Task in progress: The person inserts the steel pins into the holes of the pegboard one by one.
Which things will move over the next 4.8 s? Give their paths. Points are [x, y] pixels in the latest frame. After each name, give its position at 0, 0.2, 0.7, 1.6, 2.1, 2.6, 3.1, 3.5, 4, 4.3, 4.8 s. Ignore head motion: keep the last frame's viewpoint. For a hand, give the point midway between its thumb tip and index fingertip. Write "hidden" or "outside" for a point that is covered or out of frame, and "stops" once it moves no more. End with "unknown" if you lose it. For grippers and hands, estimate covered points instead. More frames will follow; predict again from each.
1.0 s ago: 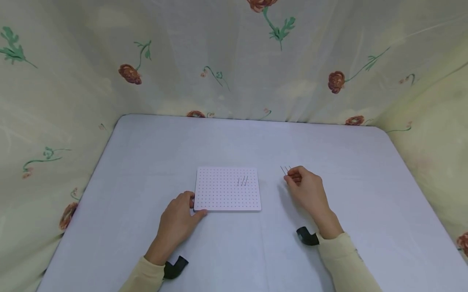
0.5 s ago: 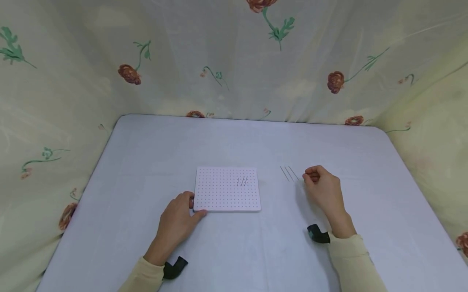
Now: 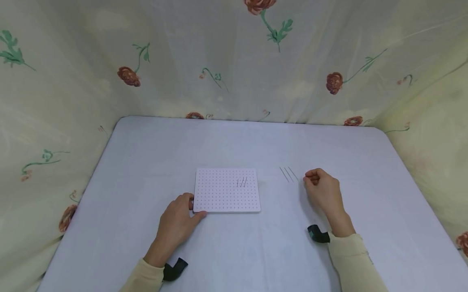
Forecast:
thin steel pin: [293, 174] [293, 174] [293, 174] [293, 174] [293, 174] [292, 172] [298, 171] [303, 166] [293, 167] [291, 169] [281, 172]
right hand: [306, 176] [304, 176] [302, 177] [302, 177] [301, 178] [302, 184] [304, 178] [308, 174] [303, 170] [299, 170] [291, 171]

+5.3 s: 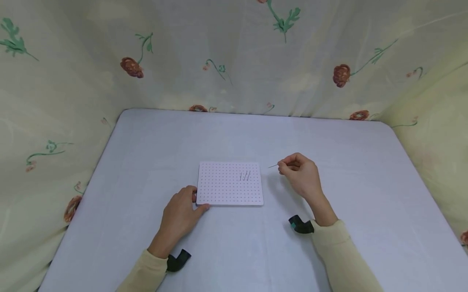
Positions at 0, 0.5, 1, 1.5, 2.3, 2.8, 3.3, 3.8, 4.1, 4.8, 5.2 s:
thin steel pin: [273, 166] [264, 170] [258, 173] [256, 174] stops
right hand: [283, 163] [274, 165] [267, 167] [264, 168] [261, 170] [259, 171] [259, 173] [257, 174] [258, 175] [300, 169] [304, 171]

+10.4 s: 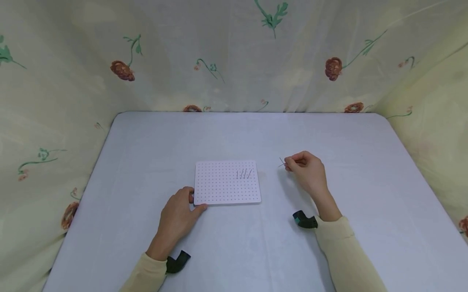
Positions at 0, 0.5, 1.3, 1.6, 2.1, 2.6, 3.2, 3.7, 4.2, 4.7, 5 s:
thin steel pin: [282, 165] [269, 167] [255, 173] stops
right hand: [289, 159] [277, 160] [263, 167] [260, 168] [259, 170] stops

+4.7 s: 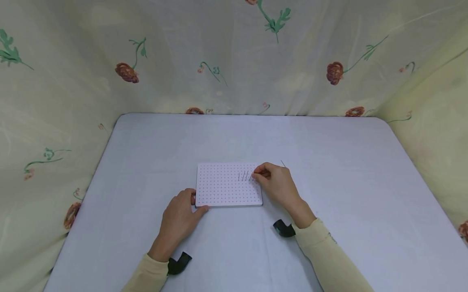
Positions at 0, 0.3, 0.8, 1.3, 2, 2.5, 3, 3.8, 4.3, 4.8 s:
right hand: [258, 173] [259, 174] [292, 165] [293, 171] [293, 172] [292, 173] [292, 174] [293, 173] [289, 167] [297, 162]

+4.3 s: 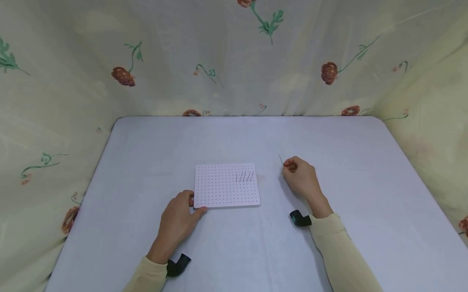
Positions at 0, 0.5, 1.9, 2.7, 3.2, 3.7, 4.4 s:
thin steel pin: [281, 159] [284, 159] [269, 163] [264, 168] [257, 174] [255, 176] [254, 178]
right hand: [287, 166] [294, 161] [279, 160] [272, 162] [263, 167] [261, 169] [258, 172]

